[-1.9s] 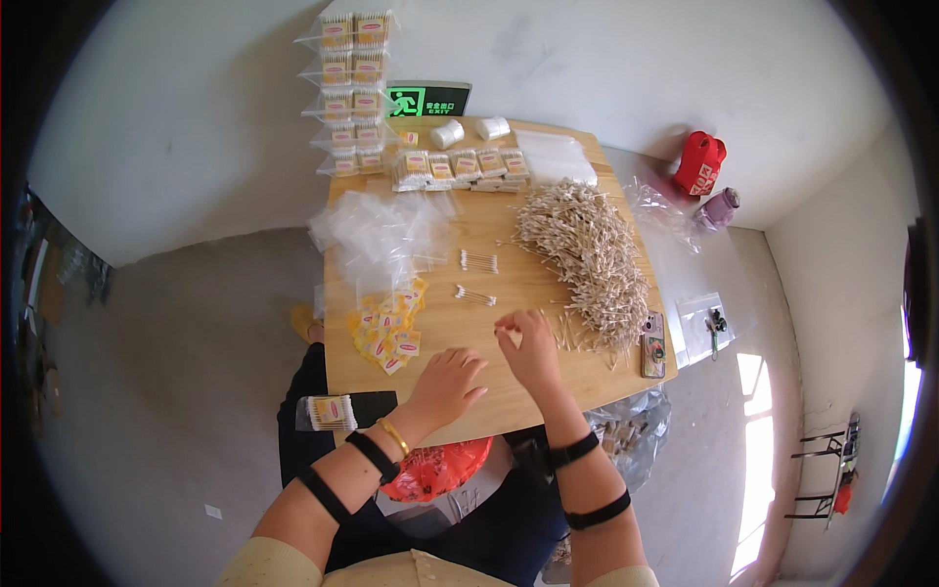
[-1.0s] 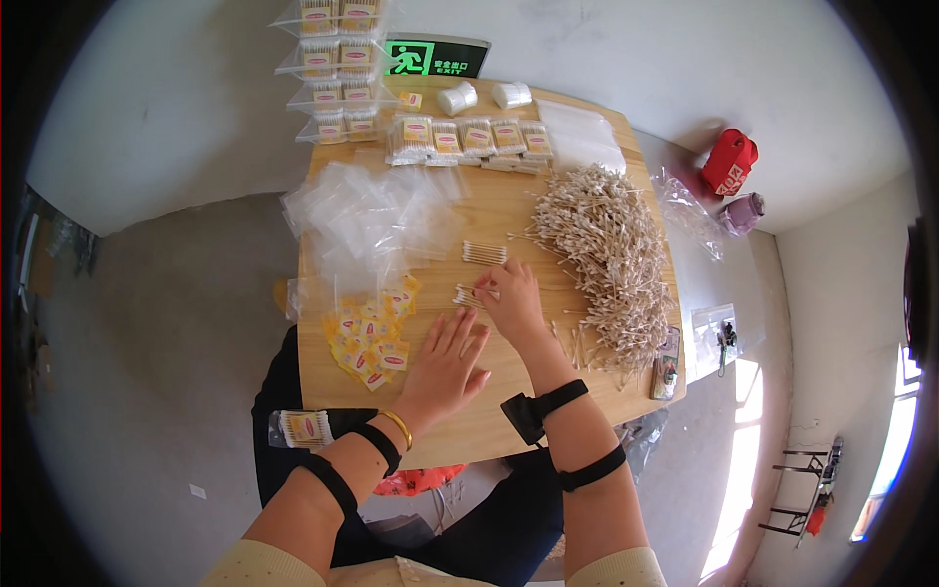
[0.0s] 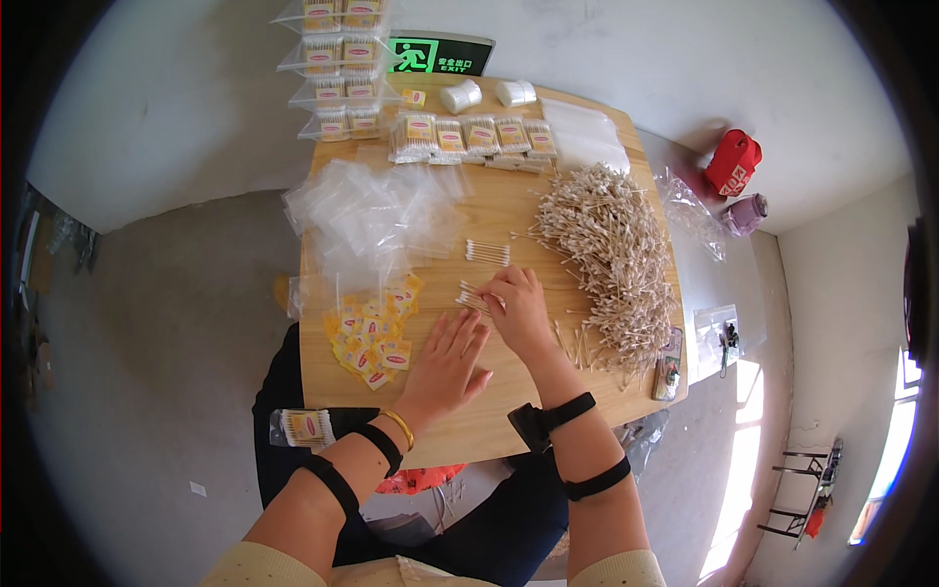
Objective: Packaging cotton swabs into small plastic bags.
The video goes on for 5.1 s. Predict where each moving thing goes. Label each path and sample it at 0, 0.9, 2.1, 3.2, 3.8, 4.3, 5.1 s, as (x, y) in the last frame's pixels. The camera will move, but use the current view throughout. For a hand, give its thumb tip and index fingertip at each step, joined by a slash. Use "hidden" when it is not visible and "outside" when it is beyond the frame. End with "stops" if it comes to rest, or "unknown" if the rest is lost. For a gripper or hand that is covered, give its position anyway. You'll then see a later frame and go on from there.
small bunch of cotton swabs: (474, 298) (478, 300) (478, 300) (471, 308) (473, 338) (458, 342) (452, 349)
right hand: (488, 297)/(479, 292) (495, 269)/(486, 263) (501, 258)/(488, 250) (495, 308)/(477, 294) (532, 373)/(522, 358) (511, 385)/(513, 372) (502, 383)/(506, 373)

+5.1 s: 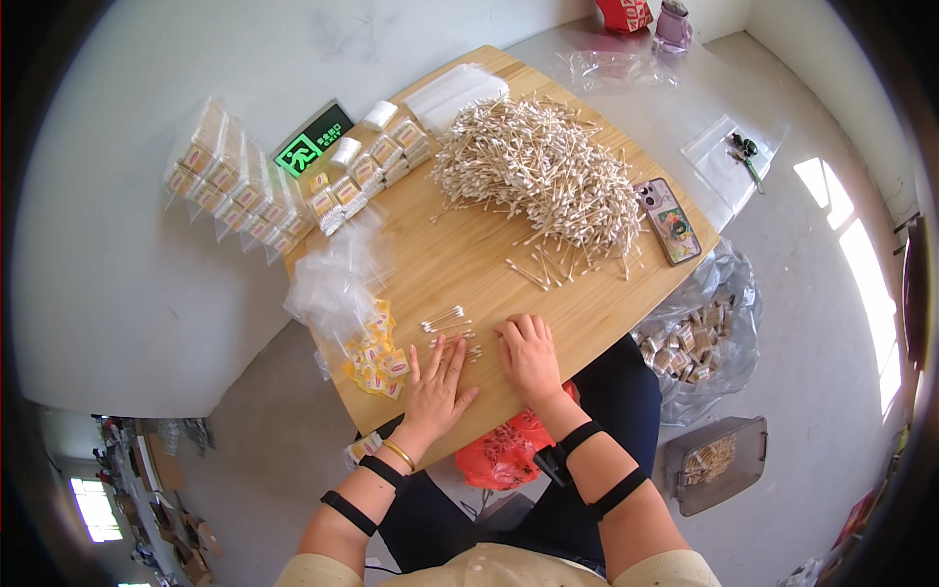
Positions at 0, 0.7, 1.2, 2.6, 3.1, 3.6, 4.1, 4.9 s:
left hand: (478, 390)/(460, 341) (481, 373)/(444, 323) (484, 383)/(452, 333) (488, 375)/(450, 328) (437, 356)/(417, 311) (443, 363)/(420, 327) (473, 366)/(446, 328) (468, 369)/(443, 336)
right hand: (503, 341)/(499, 330) (504, 343)/(501, 330) (506, 343)/(502, 329) (505, 341)/(501, 327) (459, 343)/(454, 305) (471, 351)/(472, 308) (467, 376)/(472, 322) (462, 326)/(461, 320)

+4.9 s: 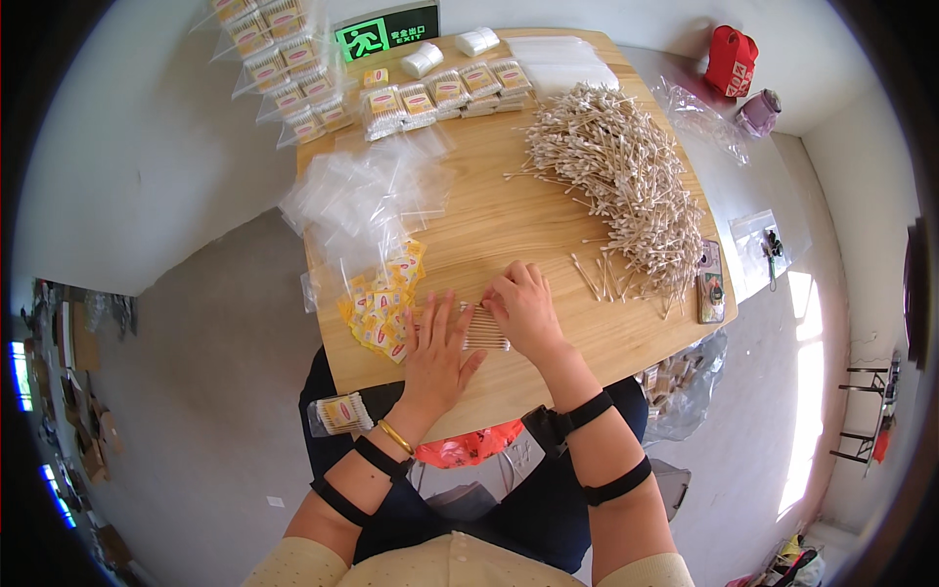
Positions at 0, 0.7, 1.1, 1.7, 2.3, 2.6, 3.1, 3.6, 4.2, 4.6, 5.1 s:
single cotton swab: (478, 304) (481, 311) (471, 415) hidden hidden hidden hidden hidden hidden hidden hidden
single cotton swab: hidden hidden (584, 287) (584, 287) (567, 275) (486, 299) (477, 323) hidden hidden hidden hidden
left hand: (486, 350)/(467, 305) (481, 343)/(470, 317) (467, 424)/(468, 416) (460, 466)/(462, 441) (451, 447)/(451, 422) (467, 436)/(468, 409) (467, 421)/(463, 388) unknown
right hand: (490, 300)/(493, 294) (497, 331)/(497, 326) (478, 424)/(475, 418) (486, 442)/(487, 431) (577, 277)/(579, 275) (504, 296)/(505, 293) (504, 324)/(492, 307) (535, 354)/(538, 318) (516, 359)/(527, 319) (470, 365)/(501, 306) (465, 361)/(489, 306)

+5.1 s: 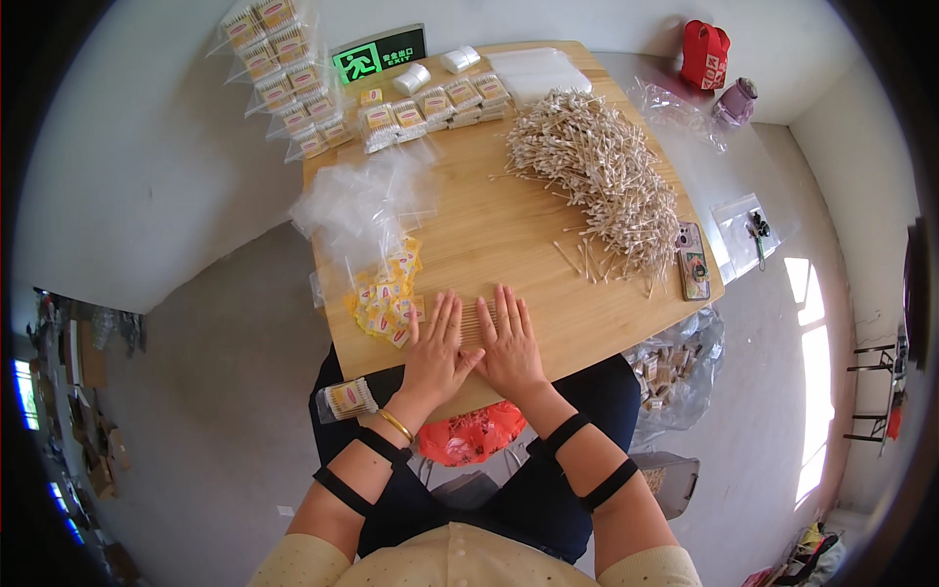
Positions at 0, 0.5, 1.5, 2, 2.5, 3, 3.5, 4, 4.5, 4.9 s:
small labeled plastic bag of cotton swabs: (349, 399) (349, 399) (357, 394) (359, 396) (359, 394) (361, 391) (346, 394) (351, 394) (313, 410) (264, 433)
small bunch of cotton swabs: (471, 323) (454, 348) (386, 388) (382, 389) hidden hidden hidden hidden hidden hidden
left hand: (484, 351)/(454, 298) (332, 393)/(310, 367) (326, 377)/(350, 395) (333, 377)/(340, 396) (335, 387)/(349, 389) (359, 385)/(360, 380) (355, 387)/(355, 381) (357, 382)/(360, 378) (317, 397)/(323, 389) (268, 416)/(277, 400)
right hand: (463, 349)/(483, 297) (445, 375)/(457, 317) (378, 415)/(386, 362) (381, 420)/(386, 362) (401, 402)/(391, 360) (394, 399)/(384, 367) (384, 412)/(369, 394) (388, 378)/(378, 370) (346, 400)/(334, 387) (304, 425)/(305, 418)

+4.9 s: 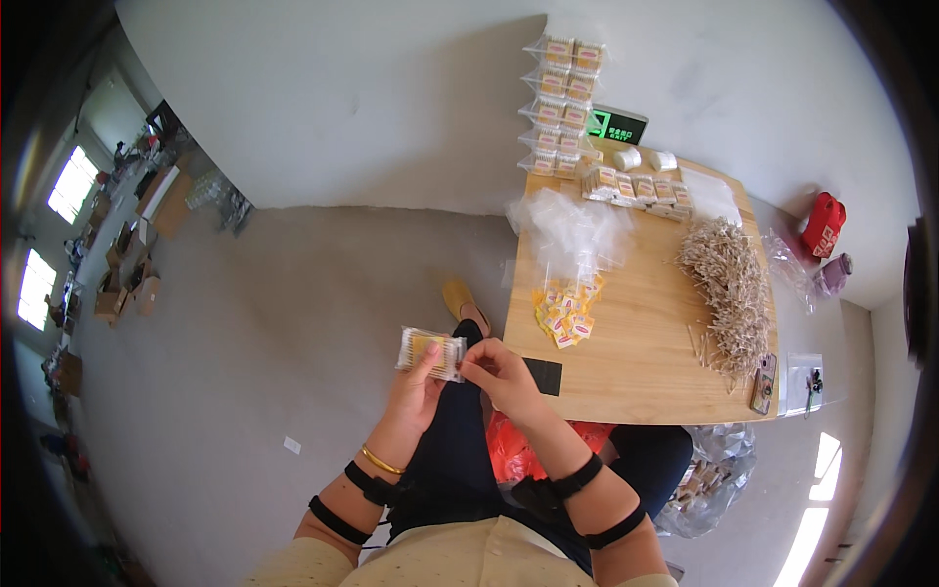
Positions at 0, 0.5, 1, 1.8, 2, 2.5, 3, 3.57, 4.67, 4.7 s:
small labeled plastic bag of cotton swabs: (430, 354) (510, 368) (581, 450) (579, 470) (575, 461) (577, 450) (576, 442) (565, 405) (542, 380) (542, 381)
left hand: (432, 344)/(440, 336) (484, 371)/(501, 342) (560, 437)/(562, 417) (558, 438)/(564, 427) (558, 443)/(560, 421) (569, 457)/(559, 419) (573, 440)/(573, 409) (552, 393)/(557, 387) (534, 370)/(518, 369) (534, 369)/(519, 369)
right hand: (460, 367)/(463, 362) (541, 383)/(548, 373) (590, 443)/(588, 427) (577, 461)/(589, 443) (588, 459)/(609, 431) (607, 464)/(620, 451) (611, 442)/(615, 436) (591, 394)/(590, 391) (547, 380)/(562, 384) (548, 380)/(562, 384)

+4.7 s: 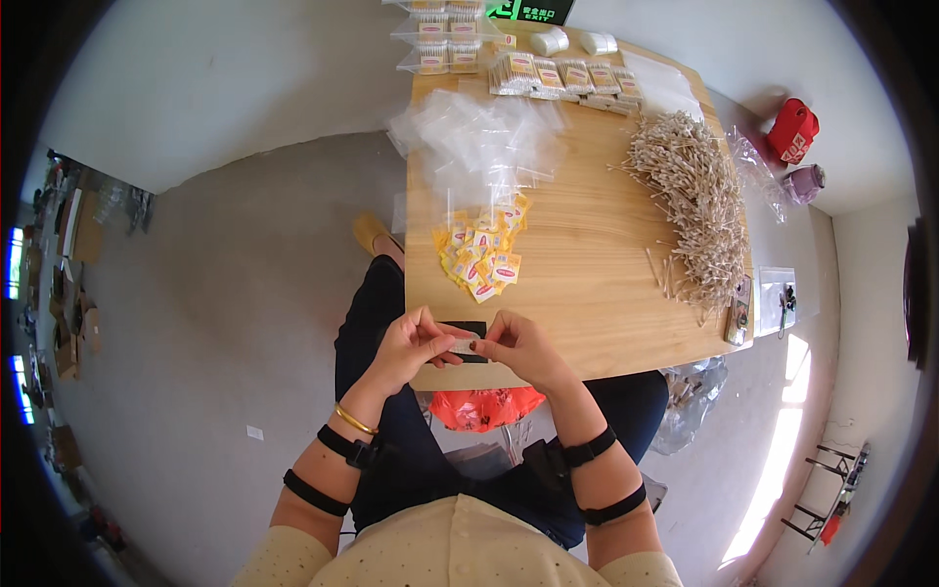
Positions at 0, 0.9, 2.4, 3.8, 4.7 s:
small labeled plastic bag of cotton swabs: (464, 346) (463, 351) (461, 335) (496, 481) (545, 547)
left hand: (451, 335)/(433, 336) (454, 336)/(446, 336) (473, 350)/(471, 298) (477, 484)/(473, 467) (539, 581)/(578, 574)
right hand: (471, 344)/(491, 345) (472, 341)/(483, 337) (468, 333)/(484, 332) (515, 512)/(524, 488) (556, 510)/(543, 500)

